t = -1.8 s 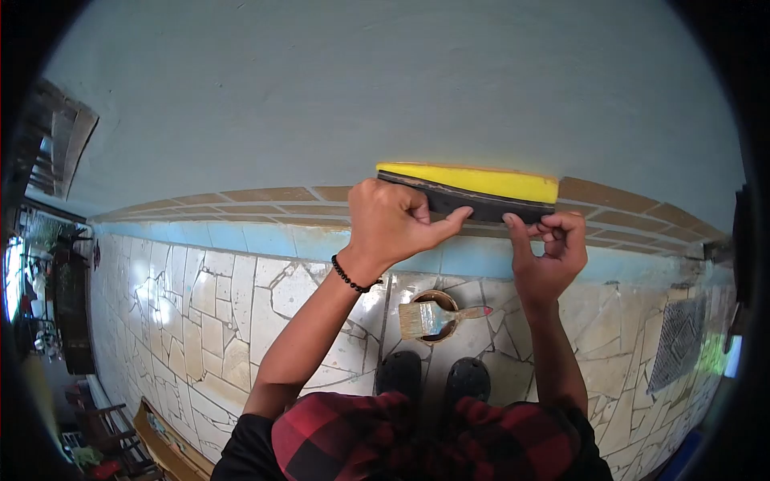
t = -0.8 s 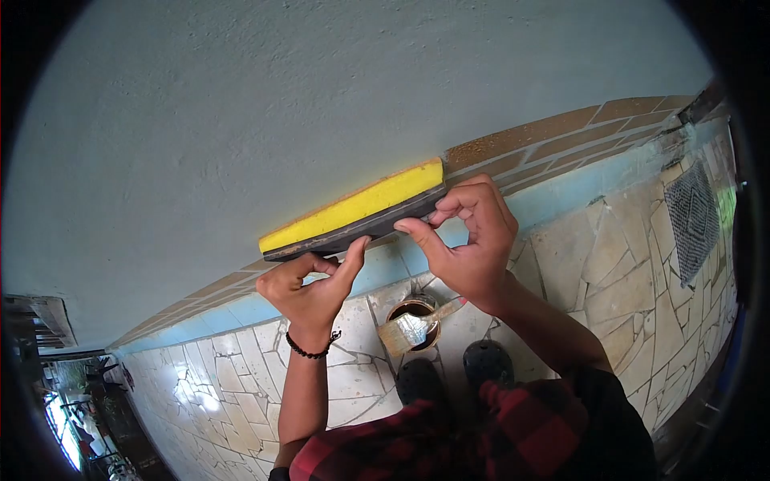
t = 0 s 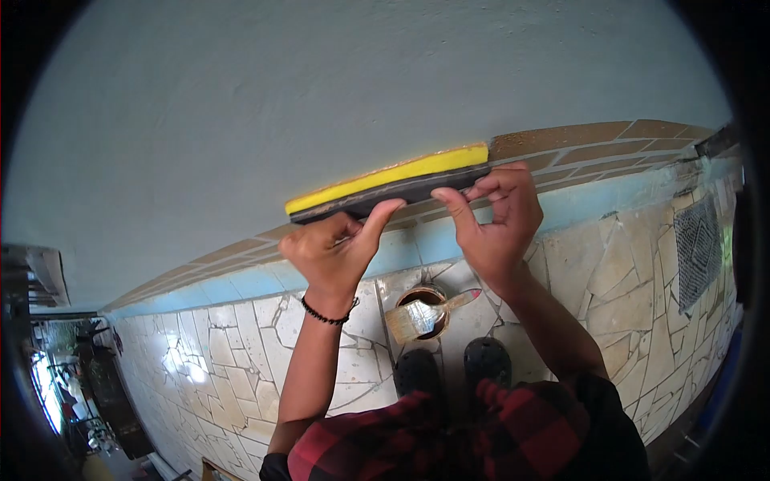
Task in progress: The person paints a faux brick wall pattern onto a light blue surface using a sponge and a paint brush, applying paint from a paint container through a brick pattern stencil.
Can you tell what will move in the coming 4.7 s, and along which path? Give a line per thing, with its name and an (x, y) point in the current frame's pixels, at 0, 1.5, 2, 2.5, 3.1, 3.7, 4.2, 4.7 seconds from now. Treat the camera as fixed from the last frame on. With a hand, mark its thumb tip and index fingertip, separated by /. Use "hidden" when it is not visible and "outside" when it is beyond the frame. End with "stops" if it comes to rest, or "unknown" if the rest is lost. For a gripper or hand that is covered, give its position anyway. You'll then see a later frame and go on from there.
yellow sponge with black backing: (389, 185) (385, 183) (388, 201) (388, 202) (389, 203) (364, 289) (238, 393) (224, 367)
left hand: (392, 202)/(355, 237) (384, 205)/(358, 231) (321, 239)/(352, 262) (315, 239)/(343, 267) (320, 238)/(339, 264) (314, 332)/(324, 338) (317, 422)/(305, 393) (197, 423)/(202, 424)
right hand: (437, 193)/(478, 187) (436, 192)/(478, 187) (441, 214)/(459, 218) (463, 209)/(451, 219) (459, 201)/(461, 217) (417, 318)/(434, 272) (276, 415)/(264, 388) (217, 420)/(207, 418)

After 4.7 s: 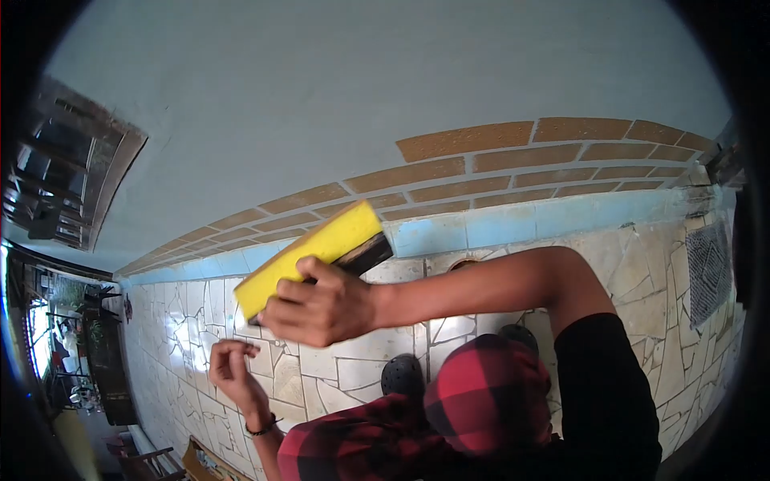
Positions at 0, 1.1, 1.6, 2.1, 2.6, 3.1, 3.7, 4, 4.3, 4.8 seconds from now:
yellow sponge with black backing: (313, 261) (280, 221) (331, 204) (333, 189) stops
left hand: (237, 346)/(241, 348) (258, 257)/(233, 247) (296, 242)/(280, 228) (300, 229)/(280, 210) (304, 228)/(283, 208) (304, 226)/(284, 206) stops
right hand: (280, 322)/(272, 315) (276, 257)/(267, 256) (379, 217)/(362, 205) (378, 202)/(362, 185) (378, 200)/(364, 183) stops

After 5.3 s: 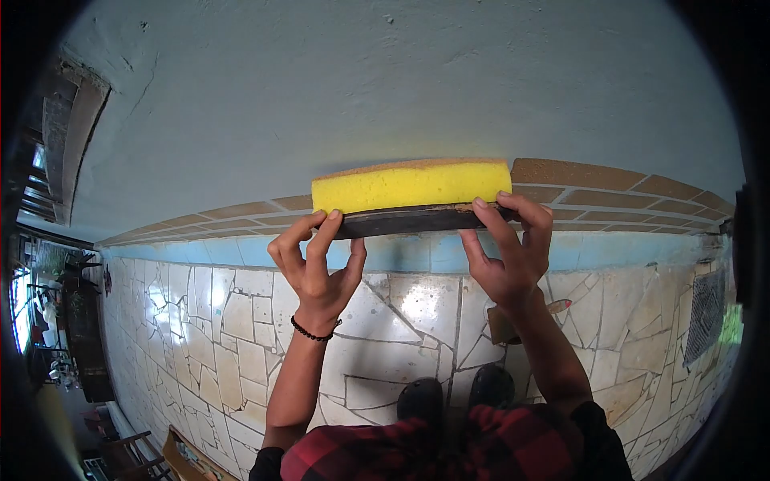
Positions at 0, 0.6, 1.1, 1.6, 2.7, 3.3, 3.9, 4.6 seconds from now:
left hand: (351, 239)/(337, 214) (353, 235)/(339, 211) (354, 237)/(338, 210) (353, 235)/(338, 208) (371, 231)/(327, 195) (390, 226)/(369, 237) (415, 225)/(386, 238) (414, 222)/(388, 236)
right hand: (472, 227)/(475, 206) (473, 228)/(475, 206) (474, 228)/(474, 207) (473, 229)/(474, 206) (472, 226)/(472, 206) (474, 228)/(473, 207) (429, 289)/(432, 287) (450, 252)/(453, 249)

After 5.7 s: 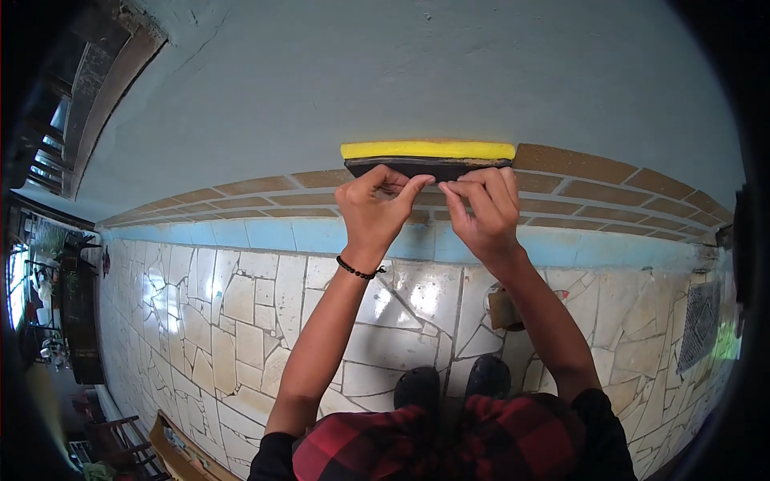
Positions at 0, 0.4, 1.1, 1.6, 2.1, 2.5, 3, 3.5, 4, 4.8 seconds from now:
left hand: (427, 174)/(406, 183) (425, 170)/(405, 180) (415, 178)/(391, 190) (414, 165)/(392, 177) (416, 180)/(394, 189) (412, 175)/(395, 183) (411, 166)/(398, 175) (406, 178)/(380, 192) (403, 168)/(364, 187) (409, 176)/(379, 187)
right hand: (449, 188)/(455, 189) (446, 182)/(453, 184) (449, 191)/(457, 193) (443, 176)/(452, 178) (462, 189)/(468, 192) (465, 181)/(471, 180) (463, 169)/(468, 169) (463, 184)/(469, 183) (458, 176)/(464, 176) (467, 181)/(472, 182)

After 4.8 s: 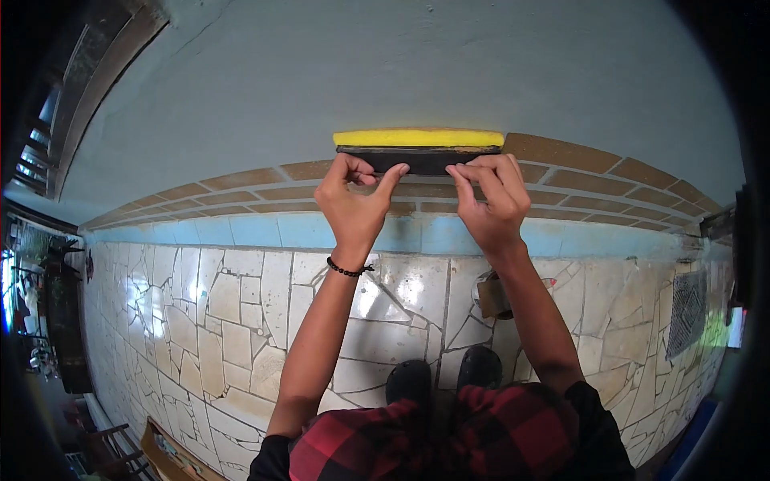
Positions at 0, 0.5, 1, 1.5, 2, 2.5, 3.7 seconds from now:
left hand: (400, 165)/(370, 175) (401, 158)/(371, 170) (404, 165)/(376, 175) (400, 152)/(379, 163) (399, 158)/(368, 171) (396, 156)/(357, 171) (395, 175)/(368, 191)
right hand: (458, 169)/(464, 169) (457, 159)/(465, 161) (456, 169)/(464, 171) (452, 158)/(462, 160) (444, 168)/(461, 173) (442, 164)/(458, 170) (468, 192)/(480, 191)

